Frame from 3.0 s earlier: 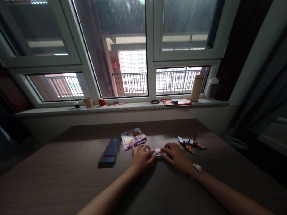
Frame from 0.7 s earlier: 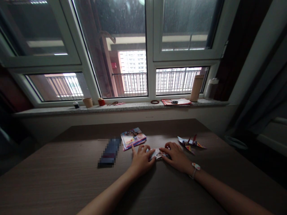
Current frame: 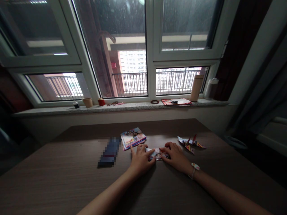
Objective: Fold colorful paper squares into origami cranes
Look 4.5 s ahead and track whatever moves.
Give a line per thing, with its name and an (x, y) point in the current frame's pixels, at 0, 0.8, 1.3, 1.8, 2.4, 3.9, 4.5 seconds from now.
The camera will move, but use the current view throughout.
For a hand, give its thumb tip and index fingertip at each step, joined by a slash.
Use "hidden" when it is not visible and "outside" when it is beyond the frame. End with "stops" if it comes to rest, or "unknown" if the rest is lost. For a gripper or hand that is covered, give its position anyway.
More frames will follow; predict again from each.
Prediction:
left hand: (155, 158)/(155, 149) (158, 158)/(154, 153) (155, 161)/(154, 158) (156, 163)/(157, 154) (156, 161)/(157, 156) (156, 162)/(157, 152) (156, 162)/(156, 152)

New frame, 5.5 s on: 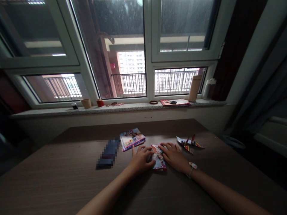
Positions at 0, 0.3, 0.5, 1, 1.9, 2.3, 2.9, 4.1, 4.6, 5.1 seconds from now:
right hand: (163, 154)/(158, 146) (163, 154)/(158, 146) (163, 154)/(158, 146) (163, 154)/(158, 146) (163, 154)/(158, 146) (163, 154)/(158, 146) (163, 154)/(160, 145) (162, 153)/(161, 147) (163, 160)/(161, 147) (161, 155)/(158, 154)

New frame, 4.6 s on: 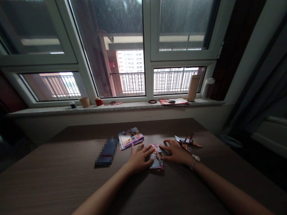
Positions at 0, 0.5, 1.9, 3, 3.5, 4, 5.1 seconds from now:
colorful printed paper square: (157, 158) (155, 155) (155, 154) (154, 152) stops
right hand: (161, 159)/(159, 146) (160, 154)/(156, 153) (162, 166)/(157, 150) (162, 154)/(160, 155) (164, 148)/(165, 151) (166, 146)/(166, 149) (163, 153)/(161, 153)

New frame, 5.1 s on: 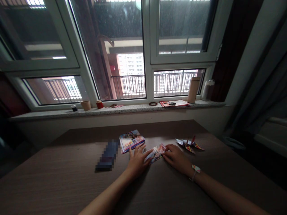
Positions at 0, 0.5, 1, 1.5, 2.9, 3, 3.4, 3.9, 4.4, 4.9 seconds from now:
colorful printed paper square: (156, 153) (156, 156) (157, 157) (159, 159) (159, 158) (159, 158) (157, 157) (157, 157) (158, 161) (158, 161)
left hand: (151, 158)/(153, 150) (156, 162)/(152, 157) (157, 161)/(155, 154) (159, 166)/(160, 155) (159, 165)/(161, 154) (159, 165)/(161, 154) (159, 164)/(159, 154) (158, 164)/(159, 153) (161, 171)/(160, 155) (161, 171)/(160, 155)
right hand: (164, 156)/(162, 156) (160, 159)/(163, 161) (160, 160)/(158, 157) (163, 154)/(161, 154) (163, 163)/(160, 153) (162, 162)/(160, 153) (161, 161)/(159, 156) (162, 170)/(158, 155) (164, 160)/(162, 161) (162, 152)/(160, 151)

